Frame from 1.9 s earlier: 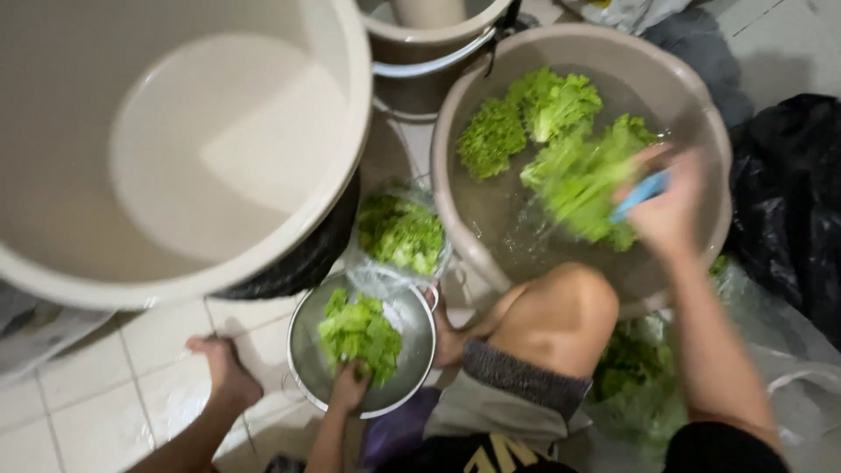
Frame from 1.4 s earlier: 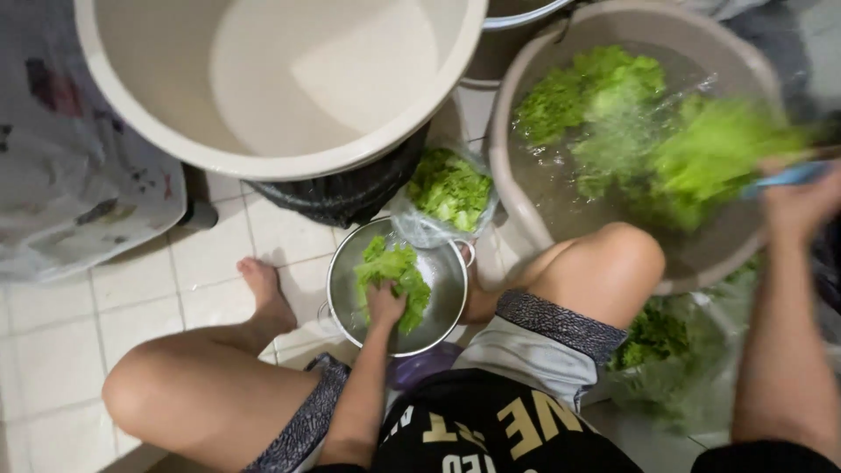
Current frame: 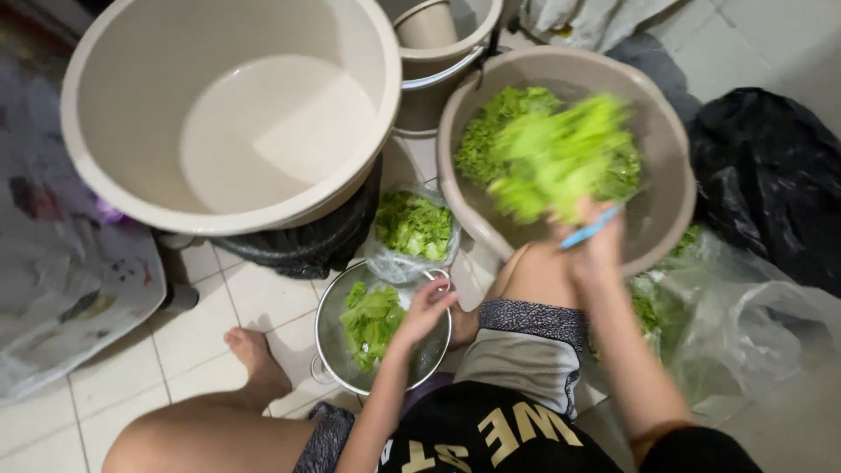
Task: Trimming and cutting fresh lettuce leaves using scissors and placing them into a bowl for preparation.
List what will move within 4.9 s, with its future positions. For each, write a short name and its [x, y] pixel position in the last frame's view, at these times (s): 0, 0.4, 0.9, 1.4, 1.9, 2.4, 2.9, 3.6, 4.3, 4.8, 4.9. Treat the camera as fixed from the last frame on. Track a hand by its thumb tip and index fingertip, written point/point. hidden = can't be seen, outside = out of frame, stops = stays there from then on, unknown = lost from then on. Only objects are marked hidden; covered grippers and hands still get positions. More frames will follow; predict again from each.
blue-handled scissors: [594, 226] [452, 297] [411, 292] [436, 278] [439, 233] [428, 344] [440, 319] [456, 248] [453, 239] [452, 276] [442, 316]
head of green leaf lettuce: [562, 158] [378, 287] [353, 295] [361, 282] [340, 299] [262, 321] [300, 283] [331, 253] [340, 247] [302, 302] [293, 316]
left hand: [456, 295]/[449, 280] [410, 302]/[423, 301] [373, 311]/[401, 304] [386, 314]/[387, 300] [388, 324]/[373, 311] [333, 307]/[318, 301] [363, 271]/[355, 271] [366, 277]/[379, 267] [356, 275]/[361, 279] [368, 295]/[354, 291] [362, 304]/[348, 299]
right hand: [581, 195]/[588, 203] [421, 310]/[440, 307] [398, 320]/[408, 304] [410, 313]/[428, 296] [411, 318]/[420, 294] [413, 358]/[416, 344] [433, 345]/[428, 335] [454, 272]/[442, 240] [450, 262]/[439, 231] [438, 295]/[437, 273] [438, 342]/[434, 314]

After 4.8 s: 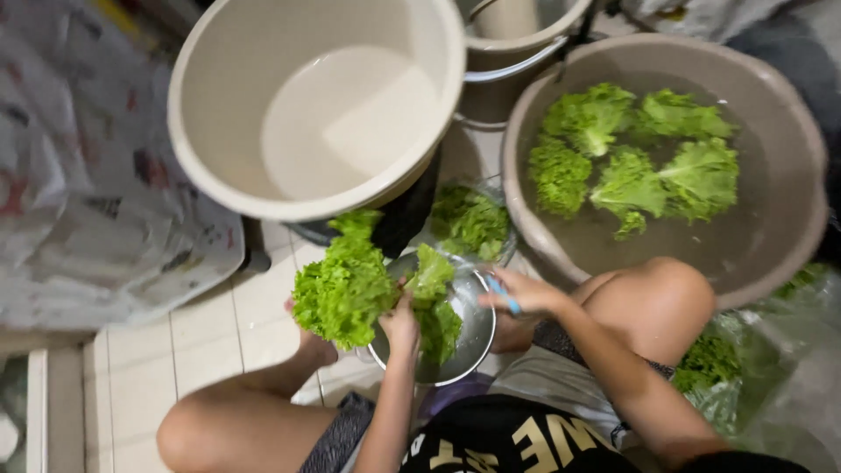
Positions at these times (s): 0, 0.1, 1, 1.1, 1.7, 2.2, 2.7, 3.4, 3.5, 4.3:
blue-handled scissors: [494, 285] [477, 324] [451, 298] [461, 316] [484, 251] [485, 269] [480, 280] [497, 354] [502, 350] [452, 371]
head of green leaf lettuce: [350, 286] [339, 298] [372, 299] [356, 303] [377, 309] [383, 316] [330, 307] [321, 295] [311, 300] [360, 289]
left hand: [410, 289]/[399, 283] [404, 297]/[391, 290] [419, 321]/[403, 308] [391, 315]/[377, 306] [403, 338]/[394, 324] [404, 320]/[391, 313] [385, 327]/[376, 306] [364, 320]/[350, 302] [358, 321]/[342, 304] [382, 318]/[362, 306]
right hand: [476, 303]/[480, 278] [468, 350]/[470, 320] [435, 334]/[445, 301] [447, 336]/[459, 298] [456, 258]/[475, 236] [452, 298]/[475, 264] [460, 331]/[462, 274] [496, 400]/[479, 352] [503, 388]/[483, 349] [437, 389]/[439, 363]

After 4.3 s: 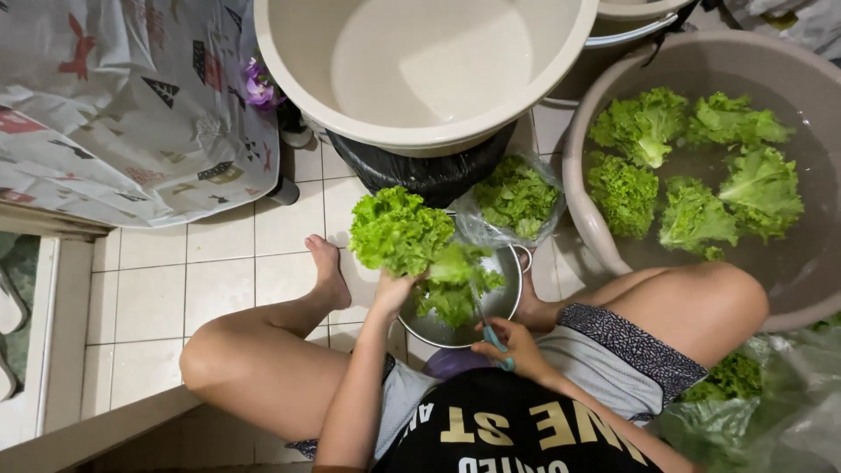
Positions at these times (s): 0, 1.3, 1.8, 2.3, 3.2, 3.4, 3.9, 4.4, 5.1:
blue-handled scissors: [489, 334] [500, 274] [525, 260] [488, 334] [463, 329] [477, 318] [526, 260] [536, 257] [556, 339]
head of green leaf lettuce: [405, 236] [428, 240] [416, 240] [388, 235] [429, 247] [419, 241] [457, 259] [430, 239] [366, 226]
left hand: [423, 269]/[400, 255] [442, 289]/[433, 262] [452, 274]/[448, 266] [426, 261]/[415, 256] [441, 276]/[428, 259] [436, 280]/[424, 260] [452, 306]/[459, 288] [454, 274]/[437, 262] [403, 273]/[400, 250]
right hand: [472, 348]/[476, 324] [464, 309]/[483, 278] [487, 273]/[510, 256] [467, 348]/[475, 312] [448, 336]/[451, 335] [460, 329]/[467, 314] [486, 285]/[512, 244] [492, 271]/[527, 250] [546, 382]/[529, 311]

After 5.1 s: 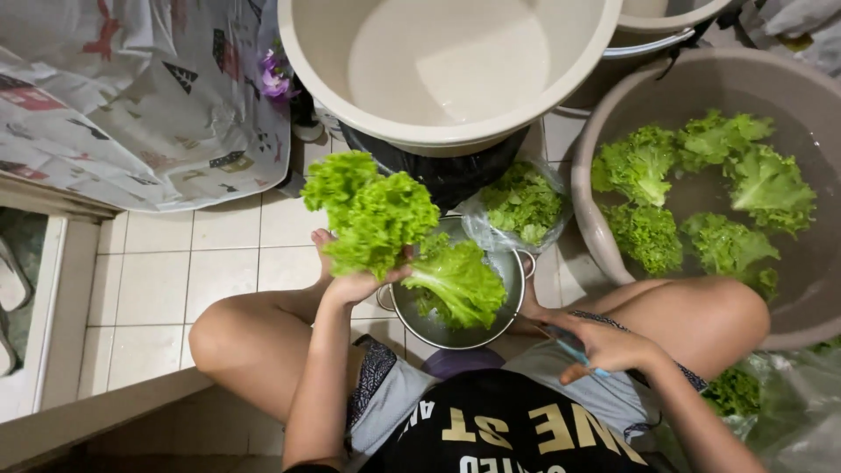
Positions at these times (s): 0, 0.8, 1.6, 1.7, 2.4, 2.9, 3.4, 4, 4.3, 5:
blue-handled scissors: [562, 346] [510, 339] [475, 324] [474, 322] [470, 321] [459, 327] [544, 251] [536, 309] [524, 325] [478, 315]
head of green leaf lettuce: [378, 223] [360, 216] [399, 219] [392, 219] [421, 227] [447, 234] [476, 245] [383, 218] [392, 224] [411, 230]
left hand: [413, 272]/[411, 249] [409, 250]/[387, 246] [422, 268]/[403, 245] [413, 271]/[401, 255] [431, 272]/[408, 252] [449, 280]/[437, 263] [460, 297]/[445, 266] [428, 237]/[404, 229] [431, 262]/[412, 239] [446, 265]/[435, 254]
right hand: [551, 388]/[535, 316] [489, 368]/[487, 323] [475, 341]/[464, 333] [474, 339]/[461, 325] [454, 345]/[461, 331] [440, 339]/[443, 332] [506, 262]/[535, 240] [512, 339]/[522, 288] [518, 366]/[511, 313] [471, 332]/[467, 310]

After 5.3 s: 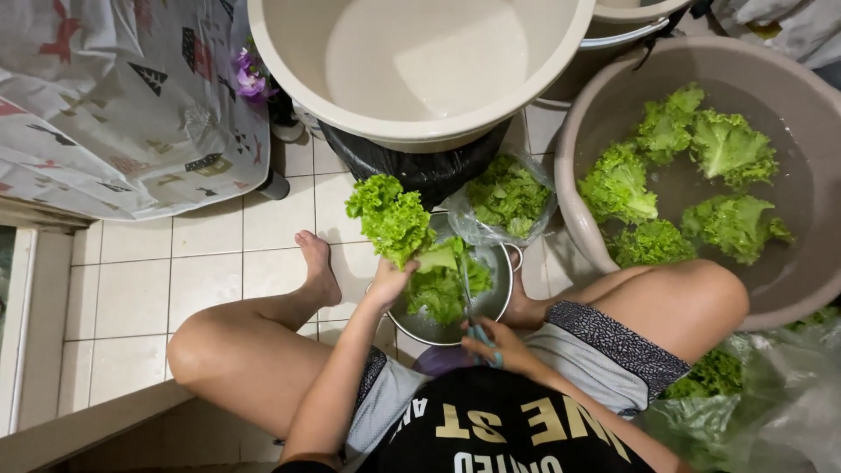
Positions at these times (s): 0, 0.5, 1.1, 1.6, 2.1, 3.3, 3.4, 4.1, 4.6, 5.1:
blue-handled scissors: [473, 322] [468, 320] [515, 245] [551, 242] [598, 198] [460, 258] [455, 259] [465, 251] [527, 194] [526, 181]
head of green leaf lettuce: [393, 223] [407, 226] [437, 247] [394, 233] [344, 224] [395, 230] [397, 229] [377, 227] [412, 217] [421, 225]
left hand: [420, 269]/[411, 259] [430, 270]/[420, 254] [429, 304]/[428, 298] [441, 252]/[422, 237] [402, 225]/[413, 225] [431, 242]/[449, 257] [426, 248]/[444, 260] [405, 225]/[432, 234] [434, 267]/[408, 245] [449, 272]/[442, 259]
right hand: [460, 343]/[462, 329] [451, 330]/[455, 315] [479, 269]/[499, 245] [508, 270]/[535, 237] [551, 215]/[587, 190] [436, 279]/[453, 243] [432, 281]/[449, 243] [456, 252]/[471, 238] [507, 203]/[532, 185] [507, 200]/[529, 185]

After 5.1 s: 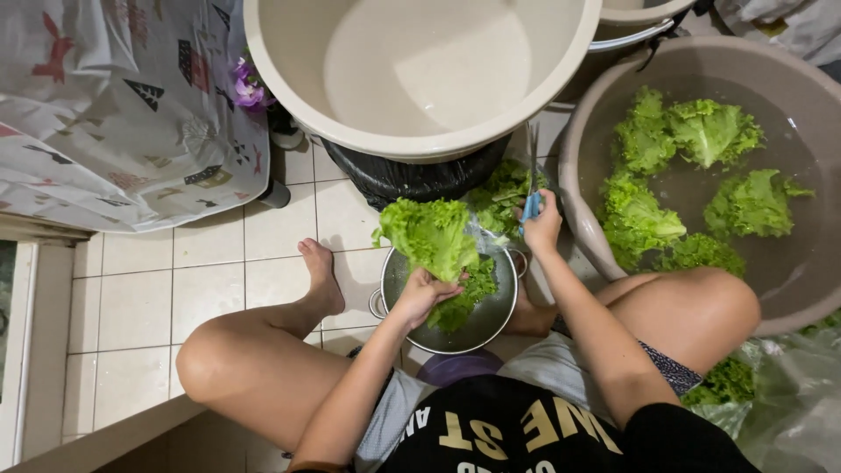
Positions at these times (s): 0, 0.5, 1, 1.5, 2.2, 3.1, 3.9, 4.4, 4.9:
blue-handled scissors: [534, 188] [506, 253] [537, 244] [550, 248] [555, 305] [496, 247] [552, 240] [520, 248] [460, 320]
head of green leaf lettuce: [427, 236] [477, 233] [455, 245] [453, 258] [413, 245] [454, 277] [422, 244] [431, 245] [432, 259]
left hand: [457, 285]/[449, 270] [463, 292]/[436, 250] [477, 287]/[460, 259] [453, 290]/[450, 280] [414, 271]/[395, 242] [456, 313]/[451, 266] [443, 265]/[408, 250] [431, 252]/[412, 248] [433, 257]/[416, 259]
right hand: [514, 208]/[536, 192] [466, 270]/[505, 241] [490, 266]/[516, 237] [500, 300]/[525, 239] [533, 339]/[533, 275] [486, 295]/[486, 245] [515, 254]/[537, 232] [478, 267]/[503, 244] [436, 305]/[465, 276]

